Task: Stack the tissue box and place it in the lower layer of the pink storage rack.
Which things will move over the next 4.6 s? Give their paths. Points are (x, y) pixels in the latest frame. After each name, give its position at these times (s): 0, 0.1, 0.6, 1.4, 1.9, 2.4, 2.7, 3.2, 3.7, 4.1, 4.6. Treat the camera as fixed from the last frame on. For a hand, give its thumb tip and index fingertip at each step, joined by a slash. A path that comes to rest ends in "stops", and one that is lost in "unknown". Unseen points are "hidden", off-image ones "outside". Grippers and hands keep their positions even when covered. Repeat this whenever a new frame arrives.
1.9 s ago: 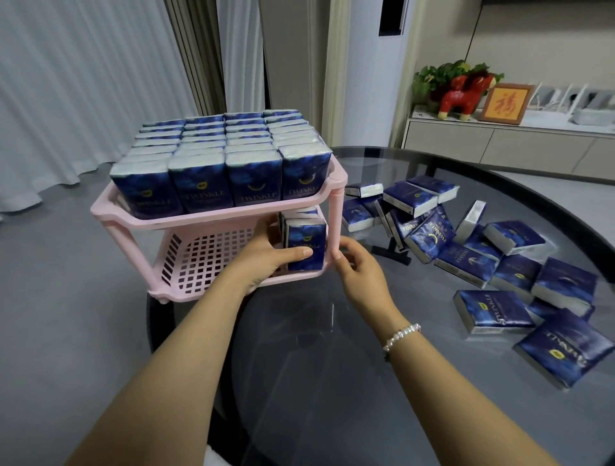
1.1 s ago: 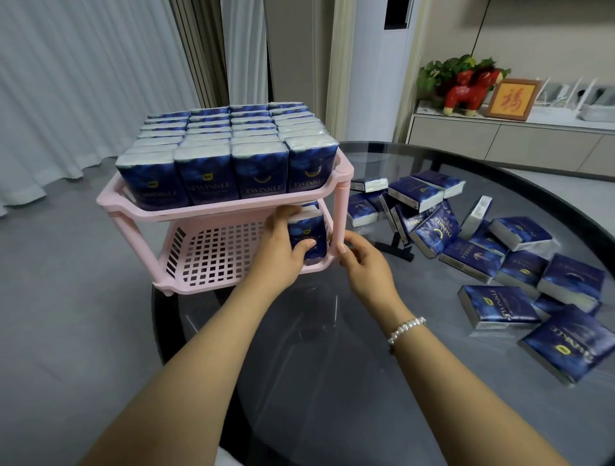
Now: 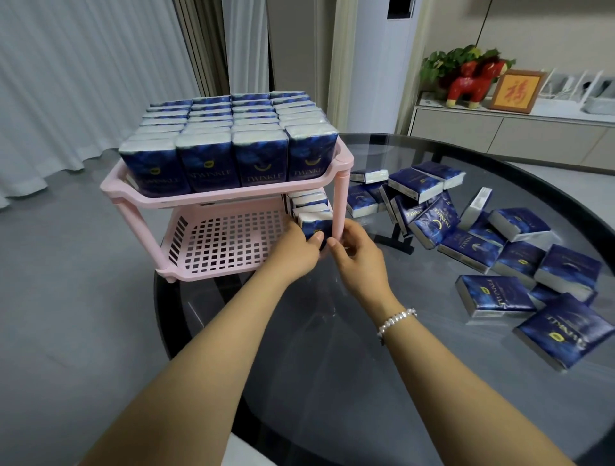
blue tissue pack: (495, 295) (495, 295) (495, 295) (495, 295) (495, 295) (495, 295) (495, 292) (469, 290) (433, 270) (424, 276) (420, 286)
blue tissue pack: (565, 331) (565, 331) (565, 331) (565, 331) (565, 331) (565, 331) (558, 325) (546, 315) (463, 287) (452, 291) (444, 296)
left hand: (318, 233)/(292, 213) (320, 232)/(296, 221) (314, 238)/(282, 216) (323, 252)/(297, 241) (342, 262)/(327, 241) (464, 302)/(452, 292) (492, 288)/(450, 265) (463, 292)/(449, 245) (435, 270)/(426, 246) (444, 275)/(426, 263) (437, 277)/(426, 265)
right hand: (331, 240)/(331, 223) (330, 239)/(330, 223) (336, 243)/(332, 222) (335, 263)/(345, 225) (386, 266)/(381, 243) (567, 331)/(571, 305) (560, 322)/(589, 297) (551, 312)/(577, 276) (462, 285)/(478, 283) (498, 279)/(506, 281) (541, 259)/(583, 239)

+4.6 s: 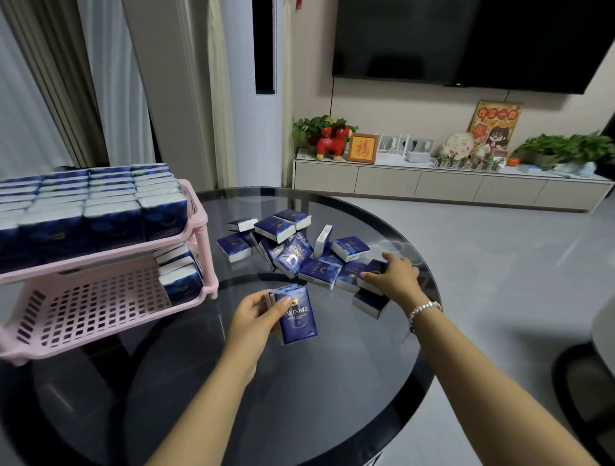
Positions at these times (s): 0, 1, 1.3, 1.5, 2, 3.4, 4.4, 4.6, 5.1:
blue tissue pack: (276, 309) (262, 315) (244, 315) (241, 298) (238, 311) (127, 260) hidden hidden hidden
blue tissue pack: (295, 313) (275, 320) (256, 319) (247, 309) (243, 322) (132, 264) hidden hidden hidden
blue tissue pack: (375, 275) (287, 295) (271, 305) (256, 325) (251, 344) (139, 276) (150, 266) (147, 268) (144, 271)
left hand: (287, 299)/(280, 292) (269, 292)/(258, 285) (268, 297)/(249, 285) (249, 326)/(236, 290) (255, 360)/(238, 298) (138, 276)/(116, 258) (143, 274)/(105, 256) (144, 269)/(112, 255) (156, 295)/(160, 290)
right hand: (360, 272)/(383, 253) (290, 277)/(295, 289) (274, 289)/(268, 278) (259, 317)/(257, 276) (252, 349)/(245, 299) (208, 280)/(209, 276) (205, 279)/(207, 276) (205, 279)/(207, 276) (228, 286)/(232, 271)

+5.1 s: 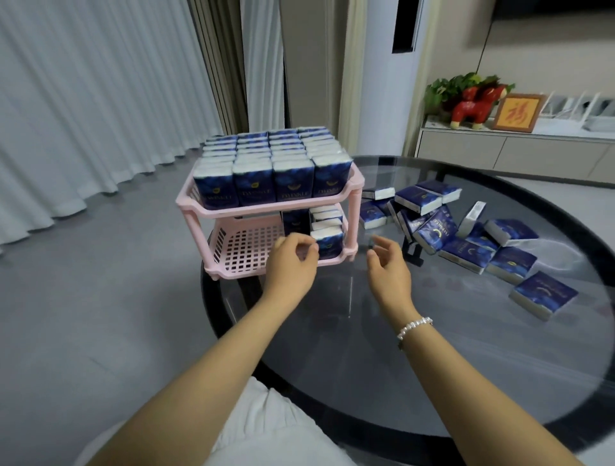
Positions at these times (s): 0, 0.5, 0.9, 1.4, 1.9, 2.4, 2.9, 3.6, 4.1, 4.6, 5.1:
blue tissue pack: (434, 230) (434, 230) (420, 234) (394, 250) (407, 255) (419, 267) (394, 254) (403, 264) (422, 278) (405, 278) (399, 276)
blue tissue pack: (418, 200) (418, 200) (418, 200) (415, 199) (430, 214) (425, 251) (399, 245) (404, 247) (425, 268) (407, 270) (401, 269)
blue tissue pack: (439, 190) (439, 190) (439, 190) (439, 190) (439, 190) (439, 190) (431, 189) (446, 213) (433, 247) (410, 251) (406, 251)
blue tissue pack: (466, 254) (466, 254) (466, 254) (466, 254) (466, 254) (466, 254) (466, 254) (466, 254) (465, 253) (463, 252) (450, 260)
left hand: (313, 246)/(315, 243) (405, 238)/(407, 237) (430, 236)/(416, 230) (391, 240)/(380, 234) (402, 241)/(403, 244) (417, 235)/(422, 240) (404, 241)/(399, 231) (406, 234)/(386, 224) (431, 230)/(418, 235) (407, 243)/(392, 239) (410, 236)/(389, 235)
right hand: (372, 249)/(375, 236) (445, 238)/(451, 230) (434, 230)/(441, 220) (423, 192)/(440, 202) (455, 199)/(455, 200) (424, 224)/(424, 224) (446, 179)/(464, 186) (466, 203)/(459, 197) (444, 225)/(438, 222) (470, 249)/(468, 240) (453, 263)/(445, 239)

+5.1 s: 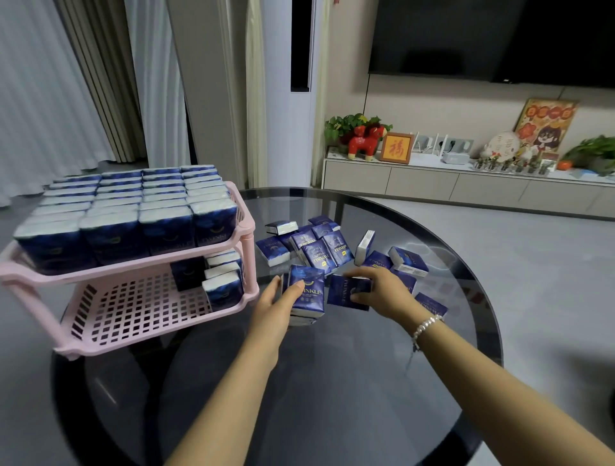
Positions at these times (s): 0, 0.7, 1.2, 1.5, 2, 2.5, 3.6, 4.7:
blue tissue pack: (302, 317) (260, 336) (258, 378) (259, 357) (259, 326) (219, 310) (186, 265) (181, 262)
blue tissue pack: (304, 309) (269, 335) (263, 370) (263, 357) (262, 339) (223, 319) (188, 269) (183, 269)
blue tissue pack: (307, 290) (277, 328) (269, 359) (268, 356) (266, 352) (227, 328) (191, 275) (187, 279)
blue tissue pack: (349, 291) (305, 336) (274, 342) (271, 346) (271, 383) (234, 362) (194, 298) (190, 300)
left hand: (305, 278)/(291, 274) (280, 322)/(260, 293) (272, 352)/(259, 304) (270, 374)/(272, 314) (270, 400)/(228, 319) (239, 384)/(212, 304) (196, 310)/(175, 268) (205, 314)/(146, 262)
right hand: (351, 295)/(343, 272) (309, 314)/(298, 295) (271, 321)/(271, 290) (279, 379)/(258, 327) (280, 403)/(266, 317) (243, 371)/(221, 310) (249, 288)/(246, 272) (249, 289)/(248, 269)

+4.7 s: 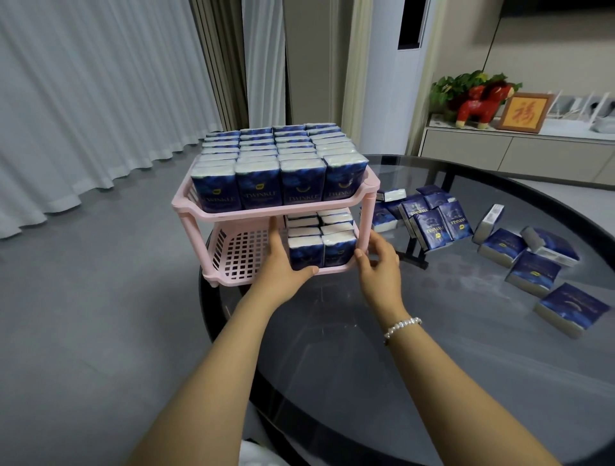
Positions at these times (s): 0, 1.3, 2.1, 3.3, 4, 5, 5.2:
blue tissue pack: (382, 218) (382, 218) (411, 268) (402, 276) (436, 270) (420, 268) (417, 266)
blue tissue pack: (391, 195) hidden hidden (436, 265) (442, 289) (431, 286) (429, 284)
blue tissue pack: (455, 220) hidden (489, 288) hidden hidden (512, 289) (501, 292)
blue tissue pack: (431, 230) (431, 230) (461, 270) hidden hidden (477, 271) (477, 271)
left hand: (318, 267)/(271, 212) (403, 244)/(405, 250) (424, 276)/(383, 249) (400, 240)/(399, 247) (433, 304)/(426, 265) (435, 296)/(417, 268) (433, 289)/(414, 269)
right hand: (359, 250)/(359, 230) (368, 196)/(372, 183) (406, 264)/(391, 248) (440, 283)/(431, 239) (443, 300)/(433, 260) (513, 292)/(516, 272) (498, 301)/(504, 275)

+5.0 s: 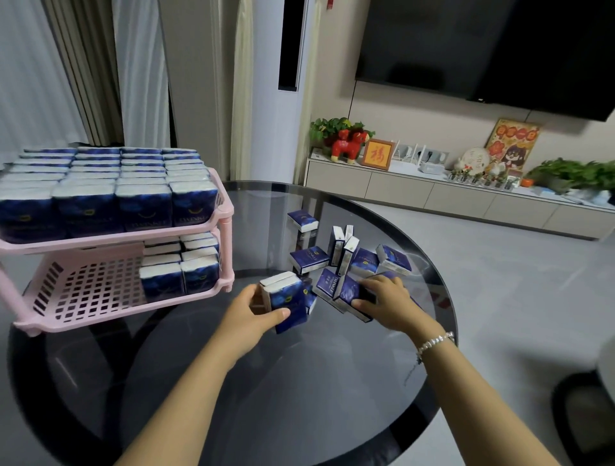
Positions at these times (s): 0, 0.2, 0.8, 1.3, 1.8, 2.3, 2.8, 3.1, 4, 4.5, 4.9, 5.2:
blue tissue pack: (278, 286) (275, 285) (277, 310) (275, 328) (260, 303) (236, 294) (113, 275) (104, 256) hidden hidden hidden hidden
blue tissue pack: (286, 302) (285, 300) (290, 310) (283, 332) (260, 318) (234, 307) (105, 289) (100, 266) hidden hidden hidden hidden
blue tissue pack: (355, 296) (345, 299) (320, 308) (301, 322) (266, 345) (239, 336) (116, 318) (109, 285) (126, 255) (132, 255) (129, 254) (127, 257)
left hand: (289, 310)/(276, 286) (286, 304)/(273, 287) (290, 313)/(290, 298) (296, 336)/(292, 315) (261, 360)/(240, 288) (243, 351)/(223, 289) (129, 326)/(97, 283) (118, 289)/(79, 263) (132, 256)/(116, 242) (133, 255)/(115, 242) (124, 256)/(119, 249) (120, 252)/(97, 249)
right hand: (351, 299)/(355, 281) (340, 307)/(344, 285) (316, 304)/(305, 274) (293, 315)/(289, 274) (271, 350)/(267, 290) (236, 340)/(232, 294) (175, 272)/(198, 265) (217, 267)/(225, 260) (224, 269)/(222, 266) stops

